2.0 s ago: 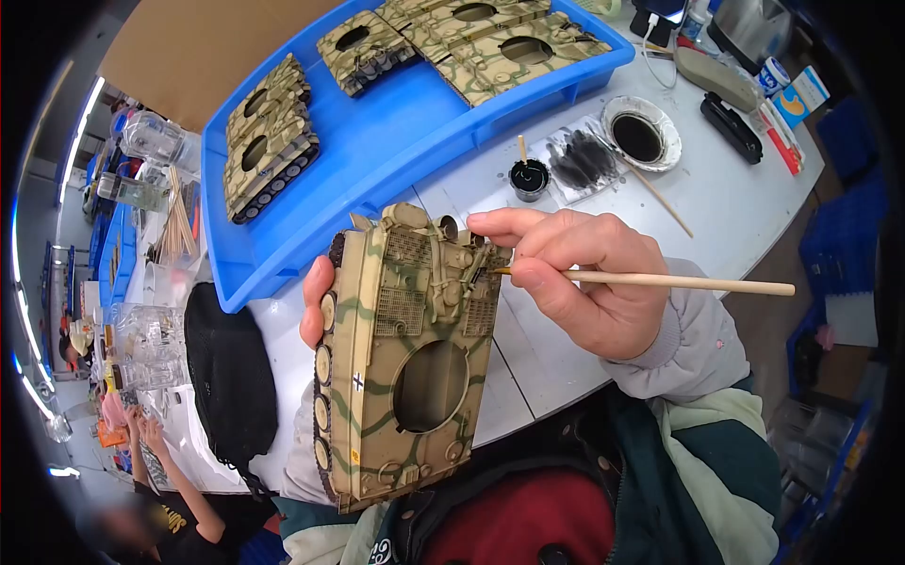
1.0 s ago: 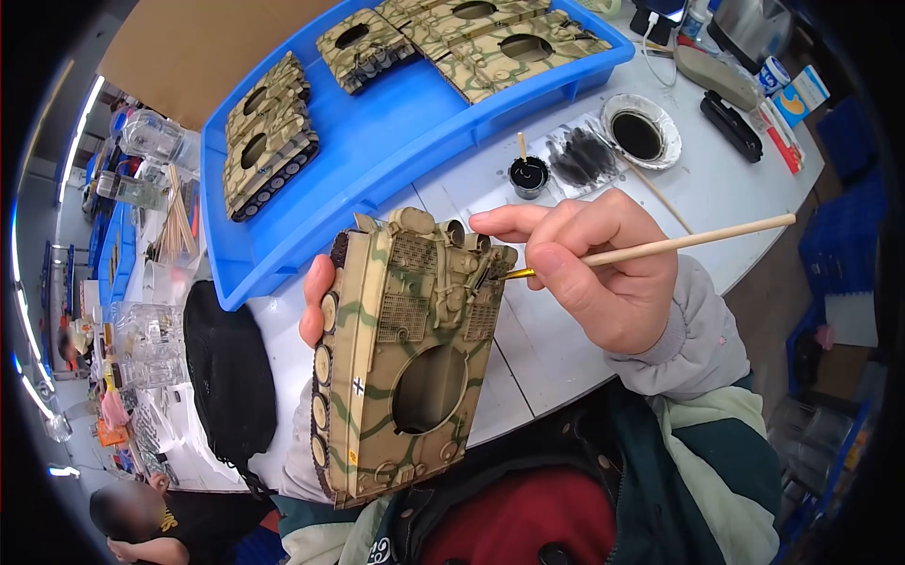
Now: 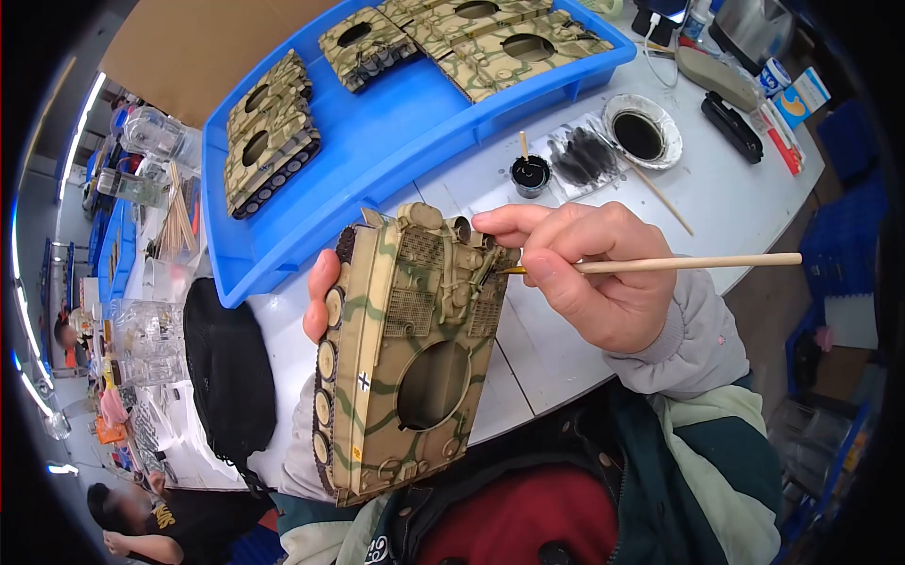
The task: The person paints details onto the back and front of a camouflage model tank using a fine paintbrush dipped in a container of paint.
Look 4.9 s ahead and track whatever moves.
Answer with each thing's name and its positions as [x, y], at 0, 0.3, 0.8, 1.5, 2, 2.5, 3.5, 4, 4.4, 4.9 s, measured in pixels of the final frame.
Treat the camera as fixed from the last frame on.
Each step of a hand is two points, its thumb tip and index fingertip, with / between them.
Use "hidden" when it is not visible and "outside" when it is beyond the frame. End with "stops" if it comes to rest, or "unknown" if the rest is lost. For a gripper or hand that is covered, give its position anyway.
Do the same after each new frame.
camouflage model tank hull: [414, 350] [414, 352] [410, 349] [396, 346] [397, 345] [397, 345] [396, 344] [394, 343] [392, 340] [387, 338]
fine wooden-handled paintbrush: [649, 264] [652, 261] [647, 248] [638, 288] [637, 283] [638, 288] [637, 287] [638, 285] [639, 280] [634, 274]
left hand: [294, 272]/[347, 221] [280, 299]/[334, 229] [290, 287]/[329, 218] [284, 300]/[317, 230] [286, 311]/[318, 236] unknown
right hand: [540, 266]/[547, 257] [545, 258]/[549, 252] [544, 253]/[560, 253] [531, 289]/[534, 295] [529, 291]/[548, 287] [530, 291]/[533, 297] [519, 298]/[539, 300] [536, 286]/[548, 286] [528, 283]/[544, 276] [536, 282]/[543, 273]

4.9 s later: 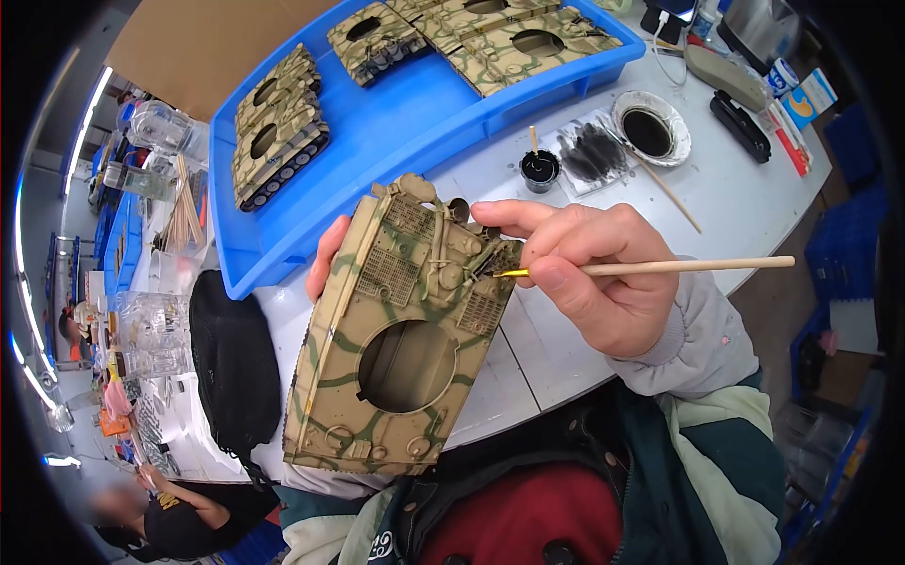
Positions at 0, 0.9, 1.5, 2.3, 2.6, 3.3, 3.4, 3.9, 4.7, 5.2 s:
camouflage model tank hull: [396, 329] [393, 328] [391, 327] [391, 326] [392, 326] [400, 323] [401, 323] [412, 337] [420, 326] [419, 335]
fine wooden-handled paintbrush: [645, 267] [643, 259] [645, 255] [645, 254] [647, 250] [657, 190] [671, 155] [605, 117] [601, 117] [644, 205]
right hand: [547, 273]/[554, 264] [539, 259]/[551, 255] [544, 254]/[551, 251] [544, 252]/[550, 250] [550, 246]/[556, 245] [587, 178]/[588, 187] [586, 148]/[591, 165] [546, 144]/[565, 158] [542, 143]/[564, 157] [570, 202]/[566, 208]

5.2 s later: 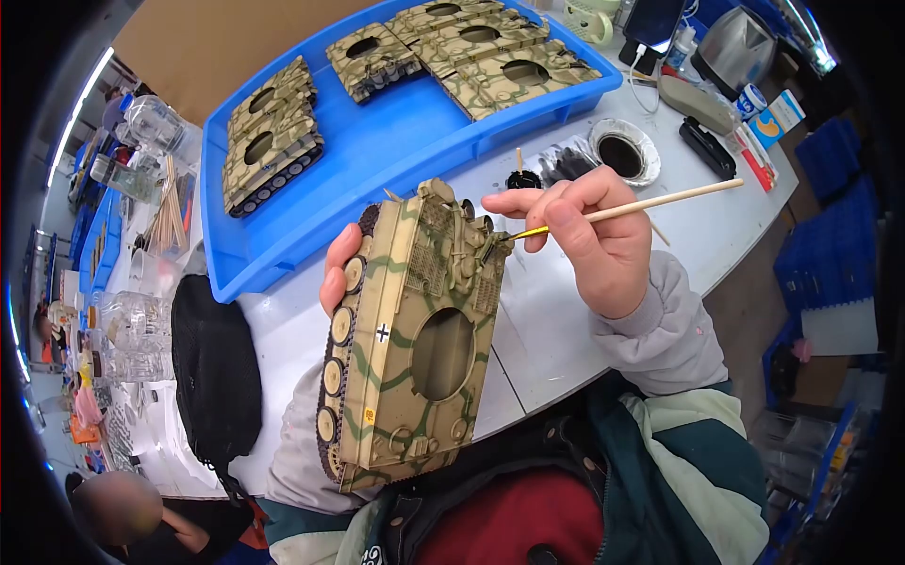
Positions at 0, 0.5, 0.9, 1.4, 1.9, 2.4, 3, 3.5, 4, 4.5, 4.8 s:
camouflage model tank hull: [413, 336] [413, 336] [413, 335] [413, 336] [414, 337] [414, 335] [415, 335] [414, 337] [413, 338] [423, 344] [431, 339]
fine wooden-handled paintbrush: [622, 209] [634, 239] [631, 243] [633, 244] [632, 240] [632, 246] [634, 246] [635, 247] [638, 249] [652, 286] [651, 294]
left hand: [328, 237]/[356, 208] [304, 278]/[332, 218] [318, 267]/[338, 210] [314, 286]/[333, 228] [314, 282]/[334, 221] [315, 280]/[337, 221] [329, 274]/[338, 223] [314, 276]/[333, 220] [305, 279]/[338, 220] [304, 291]/[346, 225] [315, 283]/[368, 228]
right hand: [561, 206]/[557, 212] [539, 237]/[542, 232] [538, 238]/[541, 233] [541, 234]/[542, 232] [547, 235]/[548, 232] [535, 239]/[539, 234] [534, 236]/[540, 234] [536, 235]/[541, 234] [538, 239]/[544, 236] [540, 268]/[556, 266] [549, 274]/[568, 260]

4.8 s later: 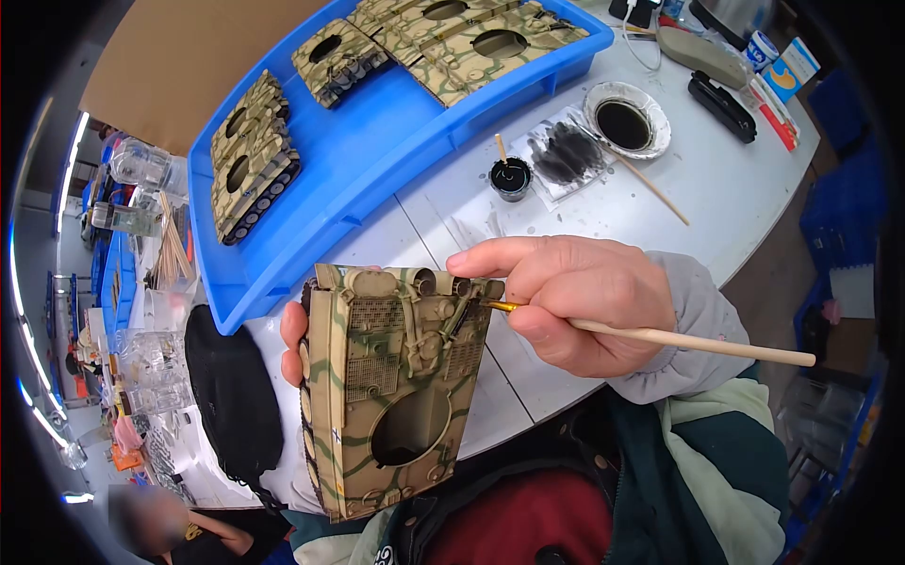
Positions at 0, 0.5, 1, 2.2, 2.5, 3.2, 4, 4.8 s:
fine wooden-handled paintbrush: [649, 335] [647, 338] [650, 339] [607, 178] [611, 199] [619, 244] [625, 254] [622, 255]
left hand: [273, 340]/[306, 283] [279, 344]/[327, 279] [274, 340]/[322, 281] unknown
right hand: [517, 313]/[537, 297] [516, 316]/[529, 297] [516, 313]/[530, 300] [539, 173]/[542, 193] [538, 189]/[534, 200] [519, 246]/[523, 249] [508, 256]/[514, 255] [504, 259]/[512, 254]

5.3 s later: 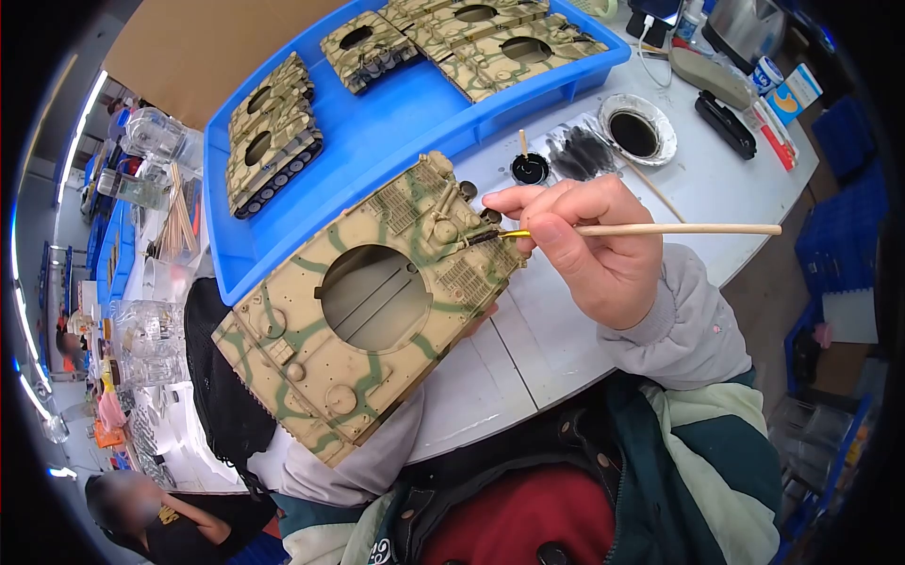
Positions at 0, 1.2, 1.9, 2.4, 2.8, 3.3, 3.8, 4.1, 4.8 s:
camouflage model tank hull: hidden hidden hidden hidden [368, 224] [357, 204] [357, 212] [361, 214] [367, 193]
fine wooden-handled paintbrush: [638, 229] [634, 229] [635, 227] [635, 186] [629, 128] [586, 96] [576, 102] [574, 102] [562, 260]
right hand: [538, 228]/[544, 225] [537, 229]/[540, 225] [538, 231]/[541, 227] [570, 182]/[565, 184] [551, 126]/[545, 128] [530, 129]/[550, 145] [530, 141]/[551, 153] [528, 141]/[551, 153] [458, 268]/[470, 265]

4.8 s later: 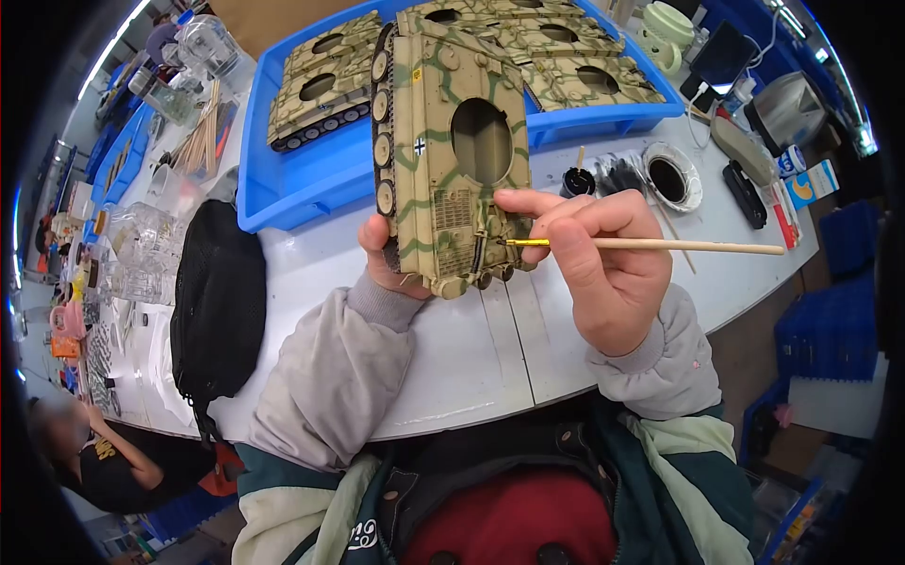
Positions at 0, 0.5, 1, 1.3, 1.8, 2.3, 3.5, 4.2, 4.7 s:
camouflage model tank hull: [450, 153] [442, 162] [441, 165] stops
fine wooden-handled paintbrush: [645, 244] [635, 264] [635, 275] stops
left hand: [345, 222]/[447, 174] [342, 234]/[456, 189] [348, 240]/[448, 189] [347, 243]/[450, 191] [346, 242]/[450, 191] [350, 243]/[447, 192] [350, 241]/[449, 187] stops
right hand: [560, 231]/[566, 232] [545, 248]/[553, 246] [547, 253]/[555, 251] [541, 255]/[552, 256] [540, 255]/[552, 258] [539, 257]/[550, 262] [539, 259]/[551, 268] [541, 256]/[554, 264] [536, 263]/[548, 272]

